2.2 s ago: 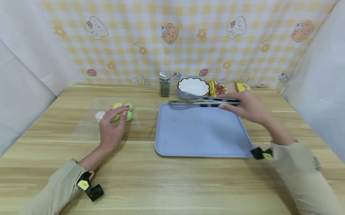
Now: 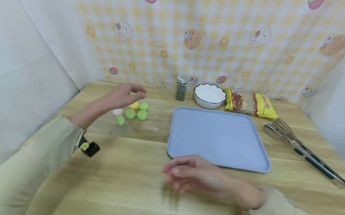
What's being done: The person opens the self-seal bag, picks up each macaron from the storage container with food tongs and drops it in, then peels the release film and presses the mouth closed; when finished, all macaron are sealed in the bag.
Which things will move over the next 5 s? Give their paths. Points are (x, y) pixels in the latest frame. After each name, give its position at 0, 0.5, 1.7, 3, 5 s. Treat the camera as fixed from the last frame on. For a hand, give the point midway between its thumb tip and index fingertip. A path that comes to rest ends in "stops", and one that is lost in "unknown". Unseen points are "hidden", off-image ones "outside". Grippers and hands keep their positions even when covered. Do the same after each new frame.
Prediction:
clear self-seal bag with macarons: (132, 119) (147, 117) (140, 101) (207, 134) (200, 150)
green macaron: (142, 115) (142, 115) (152, 139) (215, 178) (215, 177)
left hand: (144, 95) (160, 97) (108, 70) (178, 94) (189, 134)
right hand: (167, 171) (135, 130) (166, 109) (240, 117) (192, 127)

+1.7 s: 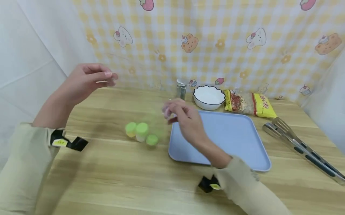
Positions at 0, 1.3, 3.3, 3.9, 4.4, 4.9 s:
clear self-seal bag with macarons: (140, 105) (205, 135) (199, 150) (201, 151) (202, 149) (200, 143)
green macaron: (152, 140) (214, 177) stops
left hand: (109, 75) (176, 97) (187, 135) (186, 137) (190, 124) (190, 118)
right hand: (165, 111) (237, 117) (191, 128) unknown

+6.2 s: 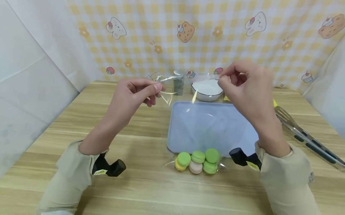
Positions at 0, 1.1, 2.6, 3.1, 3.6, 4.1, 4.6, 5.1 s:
thin clear release film strip: (207, 76) (248, 72) hidden hidden hidden (289, 152) (293, 159) (284, 155)
right hand: (225, 77) (277, 66) unknown

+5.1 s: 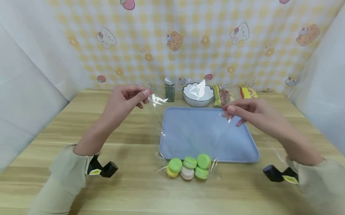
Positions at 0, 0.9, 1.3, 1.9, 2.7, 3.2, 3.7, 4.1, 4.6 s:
clear self-seal bag with macarons: (189, 131) (184, 137) (185, 138) (186, 139) (187, 142) (187, 142) (189, 140) stops
left hand: (148, 93) (145, 98) (146, 97) (145, 97) (142, 107) (141, 107) (147, 106) (145, 103) (150, 99)
right hand: (229, 111) (223, 103) (224, 97) (229, 100) (237, 110) (238, 109) (233, 108) (235, 103) unknown

